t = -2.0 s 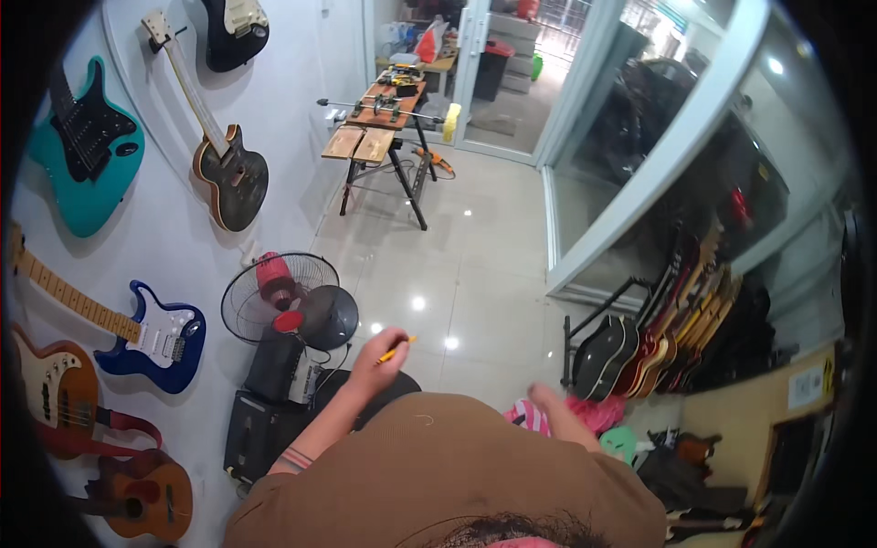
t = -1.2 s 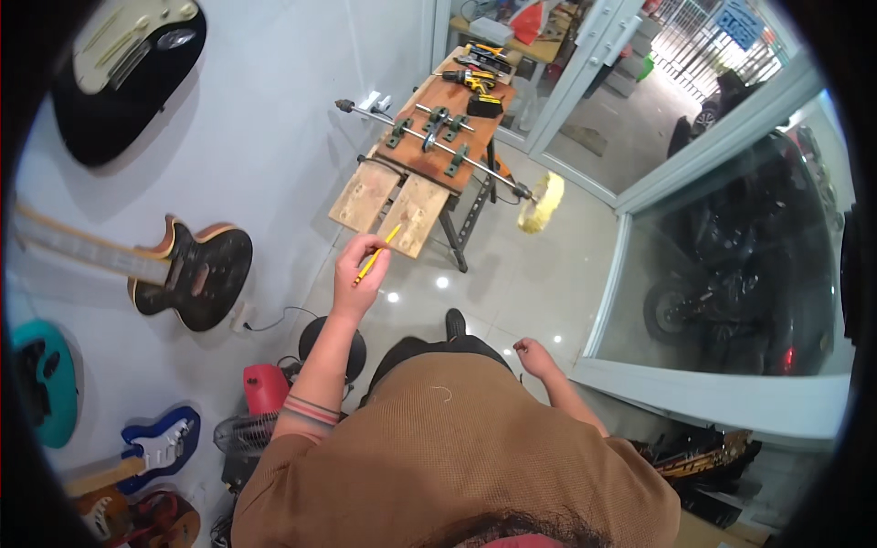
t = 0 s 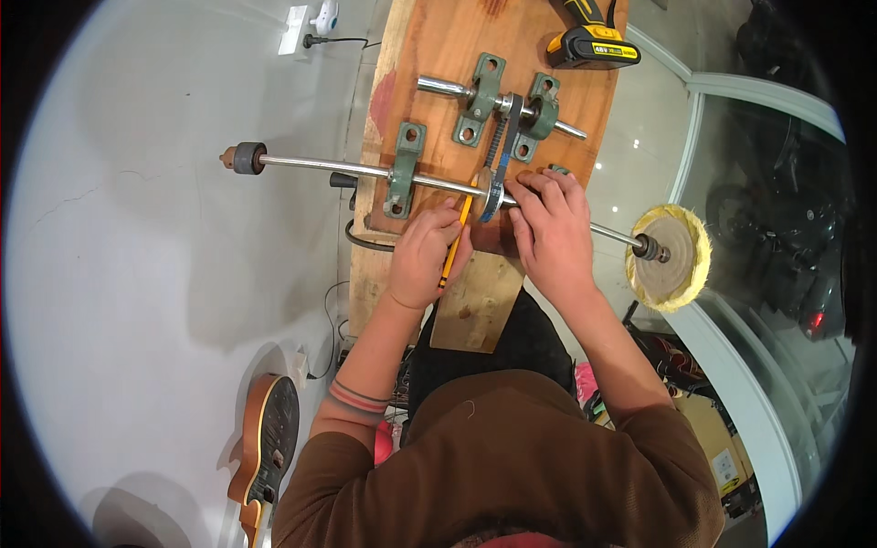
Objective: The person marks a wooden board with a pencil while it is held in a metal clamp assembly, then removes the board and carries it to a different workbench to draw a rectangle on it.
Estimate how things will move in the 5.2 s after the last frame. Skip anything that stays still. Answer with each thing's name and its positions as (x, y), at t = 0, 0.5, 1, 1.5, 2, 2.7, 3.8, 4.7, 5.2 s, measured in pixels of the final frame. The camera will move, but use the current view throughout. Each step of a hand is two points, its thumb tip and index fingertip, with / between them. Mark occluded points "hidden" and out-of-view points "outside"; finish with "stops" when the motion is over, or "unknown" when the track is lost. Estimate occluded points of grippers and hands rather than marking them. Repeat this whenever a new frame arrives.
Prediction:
yellow pencil: (456, 238) (452, 244) (449, 248) (451, 258) (452, 244) (446, 273) (478, 253) (478, 263) (482, 262)
left hand: (465, 229)/(459, 222) (462, 230)/(457, 231) (459, 242)/(452, 237) (459, 252)/(453, 252) (460, 226)/(456, 228) (453, 257)/(450, 260) (480, 245)/(488, 229) (482, 249)/(483, 250) (487, 255)/(486, 248)
right hand: (517, 213)/(515, 184) (519, 214)/(515, 185) (524, 213)/(515, 183) (520, 215)/(513, 186) (522, 213)/(513, 188) (524, 209)/(517, 185) (518, 229)/(509, 191) (531, 223)/(513, 188) (535, 217)/(516, 187)

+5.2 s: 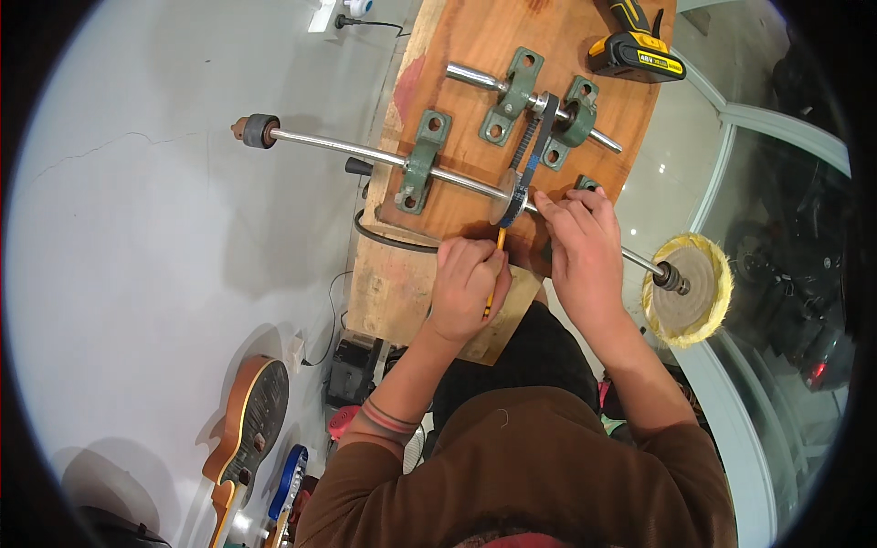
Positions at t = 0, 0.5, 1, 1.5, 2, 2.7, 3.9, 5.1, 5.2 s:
yellow pencil: (495, 270) (447, 305) (371, 267) (410, 315) (350, 246) (397, 117) (389, 125) (401, 124) (399, 122)
left hand: (501, 263)/(501, 256) (459, 311)/(455, 303) (391, 270)/(394, 260) (427, 315)/(426, 307) (382, 251)/(367, 249) (392, 160)/(399, 134) (392, 156)/(394, 137) (398, 152)/(405, 137) (397, 152)/(406, 138)
right hand: (557, 229)/(541, 194) (562, 239)/(547, 195) (550, 338)/(536, 323) (601, 325)/(602, 323) (590, 270)/(583, 257) (563, 239)/(588, 215) (562, 234)/(583, 216) (567, 244)/(589, 231) (568, 245)/(590, 231)

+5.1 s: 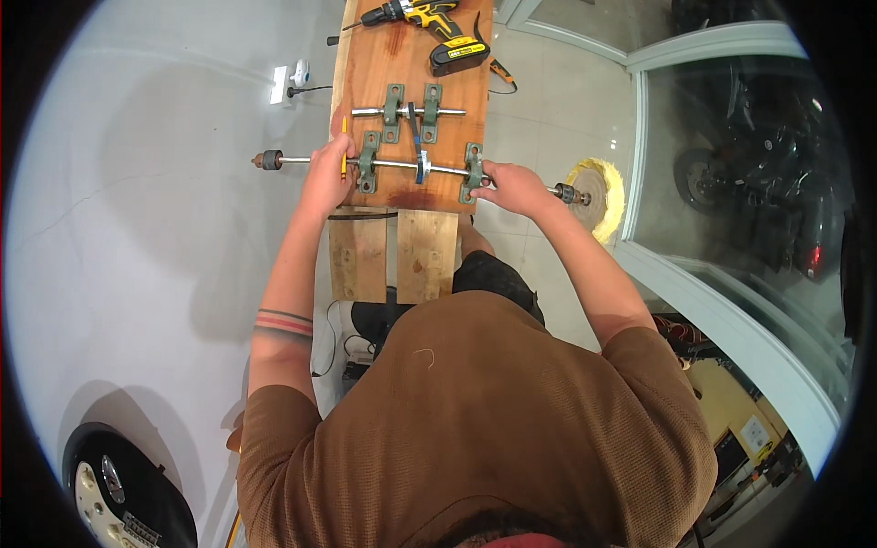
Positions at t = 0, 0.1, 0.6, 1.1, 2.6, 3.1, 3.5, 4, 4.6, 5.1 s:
yellow pencil: (344, 147) (343, 146) (339, 151) (345, 148) (343, 102) (349, 107) (344, 110) (340, 105) (316, 199) (409, 274)
short steel shaft with two green bearings: (410, 112) (410, 112) (410, 112) (410, 112) (413, 111) (431, 111) stops
left hand: (347, 164)/(347, 152) (346, 164)/(348, 153) (343, 172)/(344, 159) (349, 171)/(348, 155) (366, 115)/(355, 108) (375, 115)/(361, 110) (371, 116)/(357, 113) (365, 109)/(351, 108) (336, 194)/(328, 200) (432, 278)/(420, 277)
right hand: (473, 194)/(490, 182) (474, 195)/(490, 182) (473, 196)/(487, 183) (475, 195)/(487, 180) (450, 120)/(456, 113) (468, 124)/(473, 120) (467, 122)/(469, 116) (464, 120)/(466, 111) (521, 249)/(505, 237) (564, 274)/(556, 270)

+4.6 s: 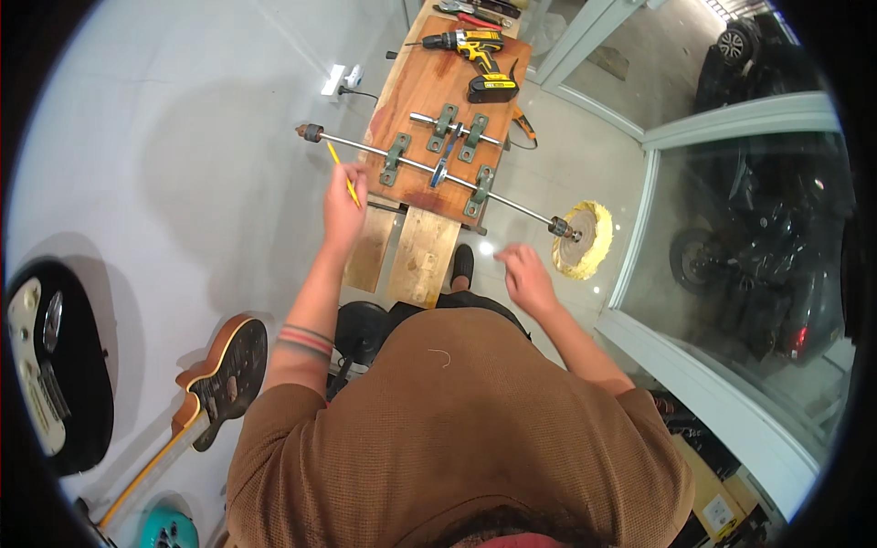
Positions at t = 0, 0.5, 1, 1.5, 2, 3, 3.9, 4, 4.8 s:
yellow pencil: (344, 174) (405, 267) (397, 265) (398, 270) (401, 270) (400, 273) (401, 276) (401, 276) (366, 171)
left hand: (362, 175)/(354, 178) (425, 277)/(414, 273) (406, 280)/(408, 265) (405, 286)/(410, 270) (404, 284)/(410, 270) (402, 287)/(409, 272) (405, 289)/(410, 274) (406, 289)/(411, 274) (397, 174)/(376, 165)
right hand: (512, 272)/(500, 256) (547, 322)/(540, 318) (523, 288)/(518, 282) (536, 292)/(532, 288) (531, 294)/(527, 289) (531, 296)/(525, 290) (529, 291)/(523, 289) (530, 292)/(524, 290) (492, 203)/(496, 181)

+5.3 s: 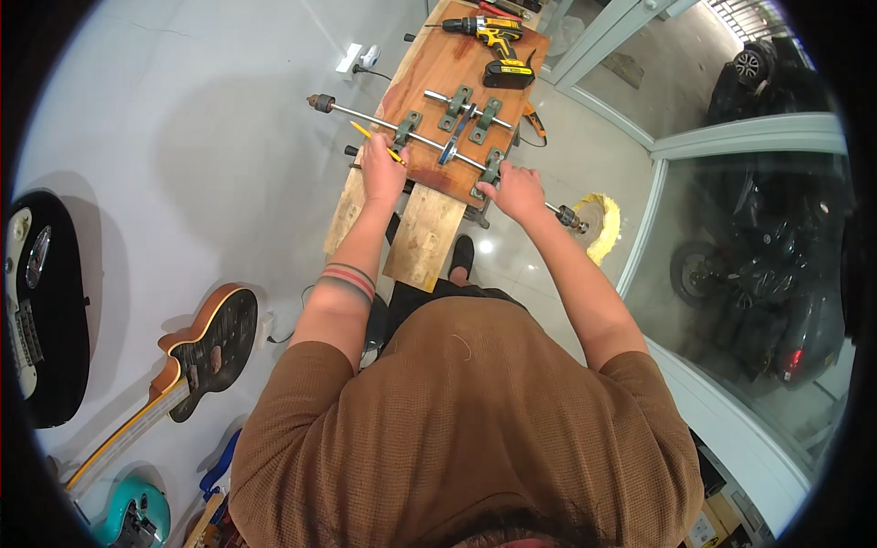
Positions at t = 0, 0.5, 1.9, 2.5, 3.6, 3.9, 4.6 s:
yellow pencil: (378, 142) (380, 146) (374, 141) (368, 151) (372, 142) (372, 141) (417, 136)
left hand: (408, 150)/(389, 142) (407, 153)/(389, 146) (404, 146)/(383, 142) (402, 157)/(381, 149) (402, 145)/(382, 144) (402, 144)/(382, 144) (424, 149)/(422, 145)
right hand: (479, 187)/(506, 177) (482, 188)/(505, 180) (479, 189)/(497, 179) (487, 193)/(504, 175) (479, 189)/(501, 162) (479, 189)/(501, 161) (475, 131)/(483, 116)

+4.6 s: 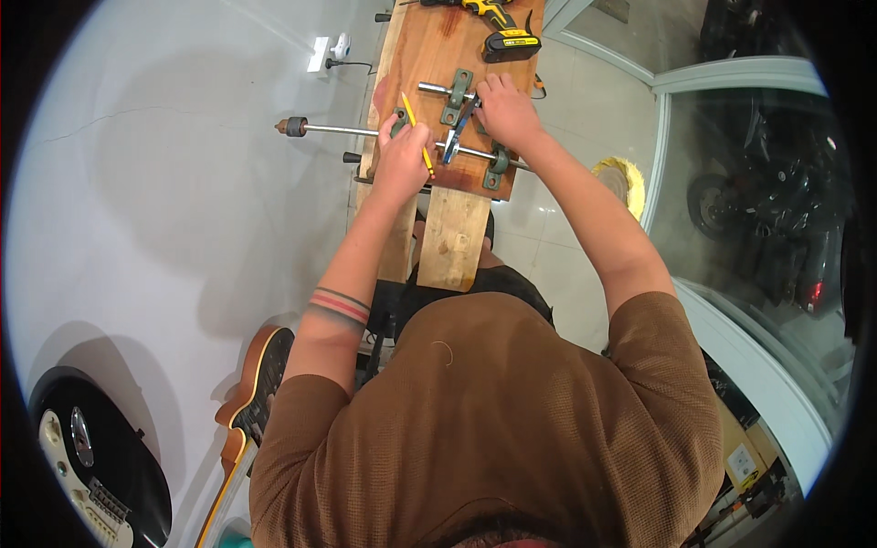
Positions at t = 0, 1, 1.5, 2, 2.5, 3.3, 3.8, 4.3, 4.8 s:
yellow pencil: (418, 134) (394, 149) (426, 183) (435, 185) (436, 184) (445, 201) (444, 204) (450, 193) (447, 192)
left hand: (429, 147)/(427, 144) (417, 154)/(411, 152) (432, 183)/(427, 174) (440, 186)/(437, 176) (438, 186)/(437, 179) (449, 204)/(445, 196) (448, 208)/(446, 199) (455, 199)/(456, 185) (451, 194)/(452, 183)
right hand: (479, 112)/(484, 94) (478, 103)/(481, 81) (474, 160)/(473, 149) (473, 160)/(473, 151) (473, 159)/(474, 152) (475, 157)/(475, 149) (472, 159)/(475, 152) (470, 163)/(468, 158) (467, 166)/(465, 158)

